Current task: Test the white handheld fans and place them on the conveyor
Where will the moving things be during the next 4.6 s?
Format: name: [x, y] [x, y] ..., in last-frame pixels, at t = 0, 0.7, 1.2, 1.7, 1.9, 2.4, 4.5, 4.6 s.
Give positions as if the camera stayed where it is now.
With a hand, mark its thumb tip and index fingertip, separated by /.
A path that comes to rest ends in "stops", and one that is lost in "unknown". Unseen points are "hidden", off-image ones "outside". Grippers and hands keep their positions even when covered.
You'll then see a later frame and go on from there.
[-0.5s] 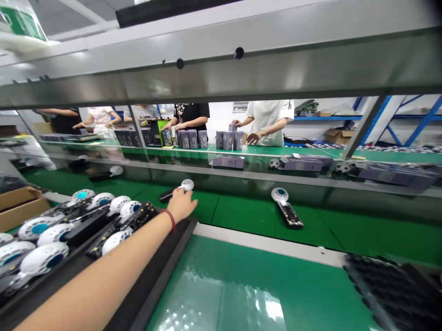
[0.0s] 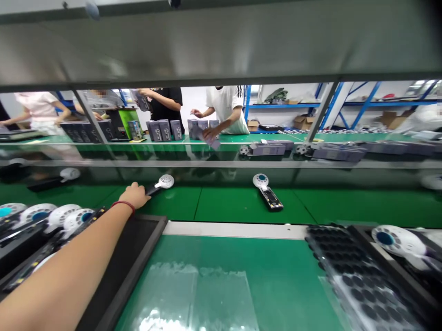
white handheld fan with black handle: [156, 188] [239, 330] outside outside outside outside outside outside
left hand: [154, 191]/[152, 187] outside/[223, 309] outside/[221, 323] outside/[226, 329] outside/[228, 330] outside outside/[229, 315] outside/[224, 305]

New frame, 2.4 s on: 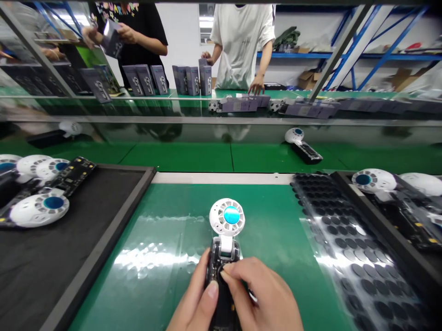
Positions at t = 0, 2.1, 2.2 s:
white handheld fan with black handle: [225, 259] [212, 256] [207, 248]
white charging cable: [252, 296] hidden [238, 249]
left hand: [212, 280]/[212, 252] [215, 286]/[213, 237] [210, 273]/[209, 231]

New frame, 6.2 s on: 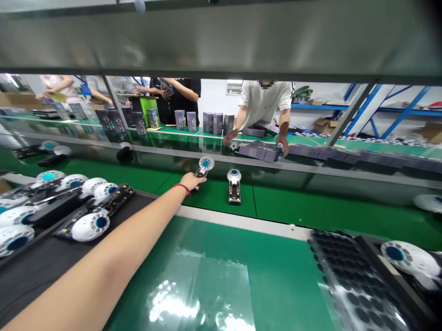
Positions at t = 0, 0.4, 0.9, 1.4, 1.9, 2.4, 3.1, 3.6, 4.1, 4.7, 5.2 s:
white handheld fan with black handle: [202, 172] [224, 237] [234, 293] [239, 294] [242, 285] [242, 285] [245, 280] [242, 281] [235, 279] [240, 281] [240, 282]
white charging cable: hidden hidden hidden [269, 319] [271, 294] [255, 306] [247, 314] [249, 307] [252, 306] stops
left hand: [205, 177]/[204, 176] [229, 233]/[229, 234] [246, 297]/[233, 269] [251, 318]/[236, 268] [245, 323]/[236, 268] [246, 319]/[237, 270] [250, 314]/[239, 272] [247, 317]/[239, 271] [237, 279]/[234, 268] [238, 277]/[242, 271] [234, 273]/[243, 277]

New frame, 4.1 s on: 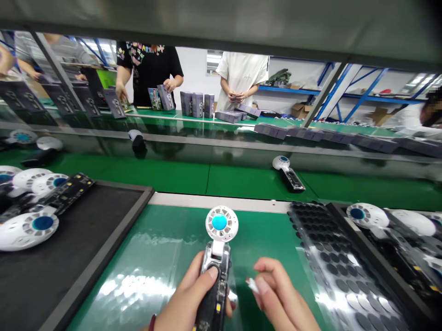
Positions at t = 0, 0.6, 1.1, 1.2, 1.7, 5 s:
white handheld fan with black handle: [216, 264] [224, 264] [225, 265] [225, 265] [226, 269] [280, 173]
white handheld fan with black handle: [137, 141] [137, 141] [137, 141] [137, 141] [137, 141] [200, 283]
left hand: [219, 263]/[217, 251] [220, 261]/[225, 252] [216, 257]/[226, 259] [216, 257]/[226, 258] [217, 258]/[223, 258] [211, 307]/[201, 275]

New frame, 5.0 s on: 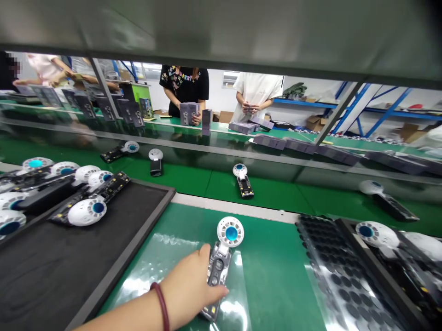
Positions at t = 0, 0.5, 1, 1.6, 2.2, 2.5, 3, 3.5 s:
white handheld fan with black handle: [221, 260] [234, 260] [236, 259] [239, 255] [239, 257] [239, 257] [234, 256] [236, 254]
white charging cable: hidden hidden [260, 281] [245, 268] [240, 280] [239, 285] [254, 270] [244, 274]
left hand: [225, 289]/[216, 264] [237, 280]/[228, 255] [238, 288]/[229, 254] [235, 288]/[229, 252] [236, 288]/[231, 256] [235, 290]/[230, 256] [229, 261]/[230, 255] [225, 255]/[231, 260]

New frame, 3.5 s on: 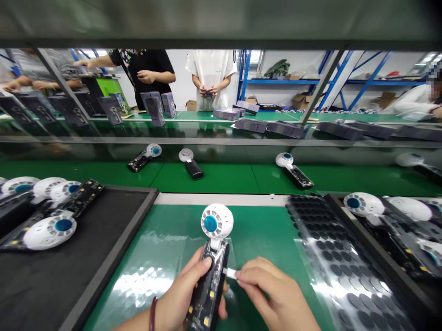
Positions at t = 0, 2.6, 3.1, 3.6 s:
white handheld fan with black handle: [212, 262] [203, 157] stops
white handheld fan with black handle: [191, 164] hidden [223, 196] [206, 249]
white charging cable: [231, 273] hidden hidden [254, 269]

